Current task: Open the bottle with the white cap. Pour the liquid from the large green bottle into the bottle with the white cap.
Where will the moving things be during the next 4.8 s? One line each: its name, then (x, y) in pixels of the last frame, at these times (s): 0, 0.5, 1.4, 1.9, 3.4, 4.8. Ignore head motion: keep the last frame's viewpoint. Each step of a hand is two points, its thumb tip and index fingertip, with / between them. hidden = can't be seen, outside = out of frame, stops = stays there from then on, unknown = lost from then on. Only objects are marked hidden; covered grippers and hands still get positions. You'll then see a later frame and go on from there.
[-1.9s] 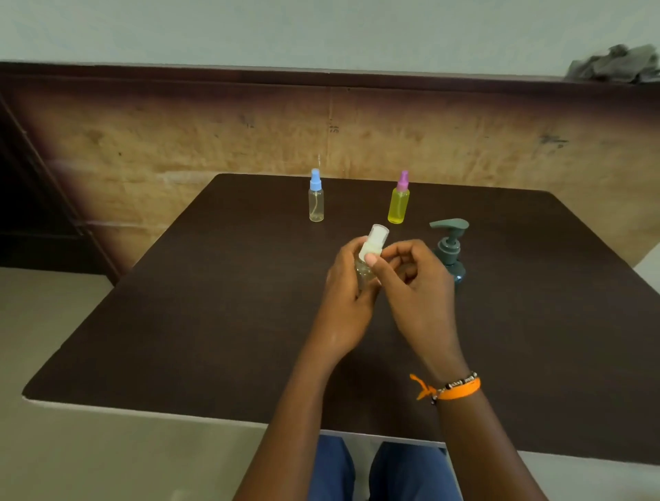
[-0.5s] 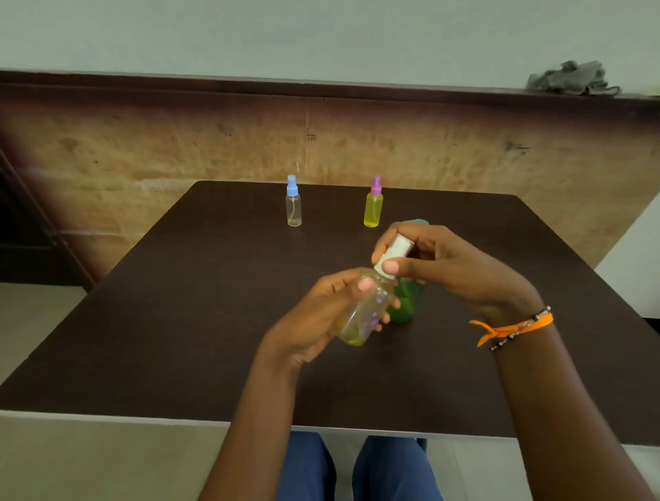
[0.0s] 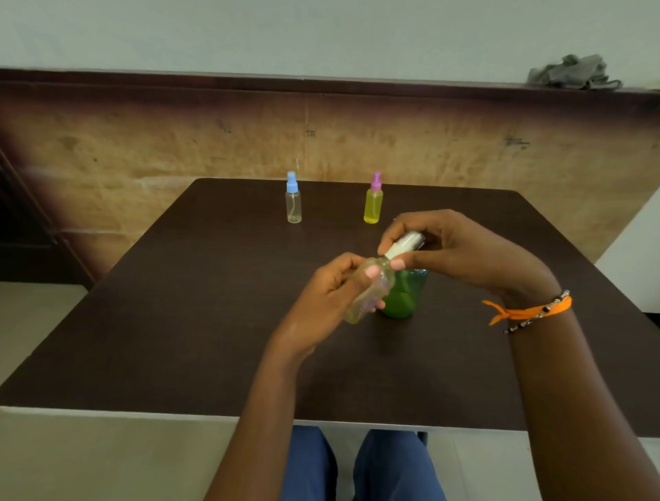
small clear plastic bottle: (369, 290) (376, 312) (364, 290) (367, 289) (381, 240) (377, 234)
white spray cap with tube: (404, 246) (459, 221) (436, 309) (425, 316) stops
left hand: (377, 266)/(384, 274) (386, 290)/(398, 290) (372, 283)/(370, 261) (376, 278)/(376, 262) (397, 244)/(383, 224) (399, 246)/(386, 214)
right hand: (388, 267)/(381, 257) (440, 242)/(433, 224) (428, 304)/(438, 301) (441, 274)/(441, 283) (391, 192)/(385, 217) (390, 189)/(385, 217)

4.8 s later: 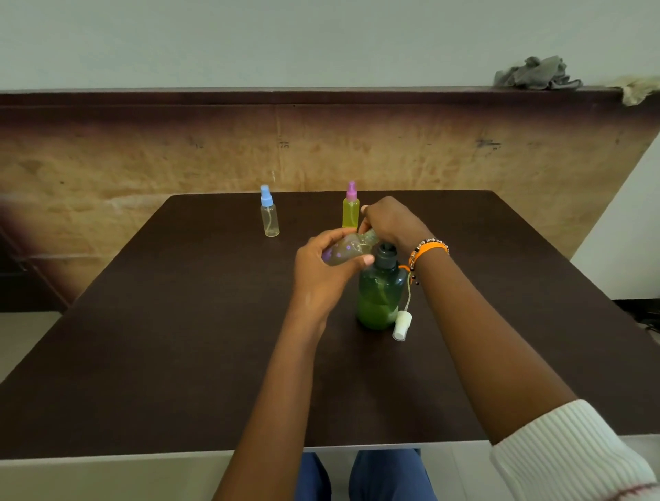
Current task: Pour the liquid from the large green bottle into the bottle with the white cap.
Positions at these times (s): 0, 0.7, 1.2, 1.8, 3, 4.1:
right hand: (361, 199)/(360, 227) (367, 186)/(361, 226) (364, 189)/(361, 223) (366, 185)/(363, 220) (373, 198)/(373, 223) (369, 195)/(370, 224)

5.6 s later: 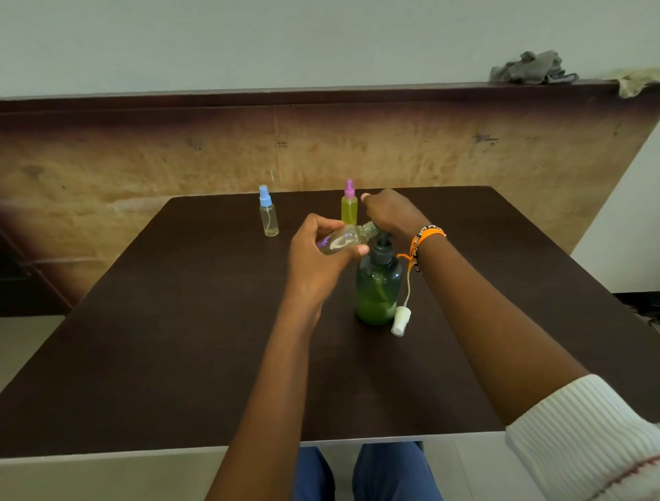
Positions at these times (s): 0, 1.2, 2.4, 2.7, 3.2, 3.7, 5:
right hand: (364, 190)/(366, 218) (368, 194)/(371, 218) (368, 193)/(371, 214) (367, 189)/(371, 217) (361, 193)/(362, 221) (362, 195)/(358, 222) (372, 201)/(370, 219)

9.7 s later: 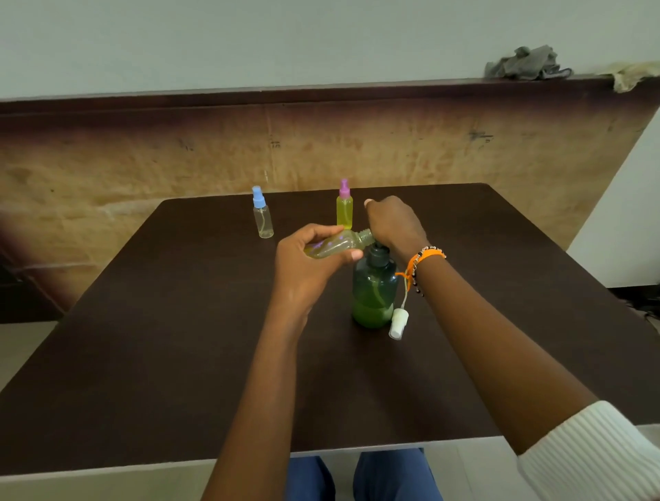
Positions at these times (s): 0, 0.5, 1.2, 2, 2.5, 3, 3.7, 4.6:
left hand: (360, 254)/(347, 229) (360, 254)/(347, 228) (363, 249)/(348, 222) (363, 253)/(348, 228) (362, 252)/(348, 228) (364, 257)/(350, 227) (343, 271)/(345, 221) (345, 269)/(342, 220)

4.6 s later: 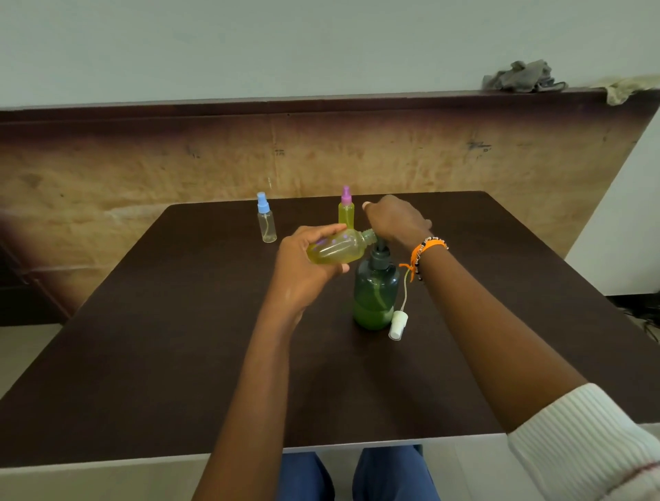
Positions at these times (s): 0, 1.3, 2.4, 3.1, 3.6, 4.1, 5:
right hand: (370, 198)/(374, 217) (373, 203)/(373, 227) (373, 197)/(377, 217) (379, 205)/(378, 222) (379, 202)/(380, 221) (379, 201)/(381, 220) (364, 210)/(370, 232)

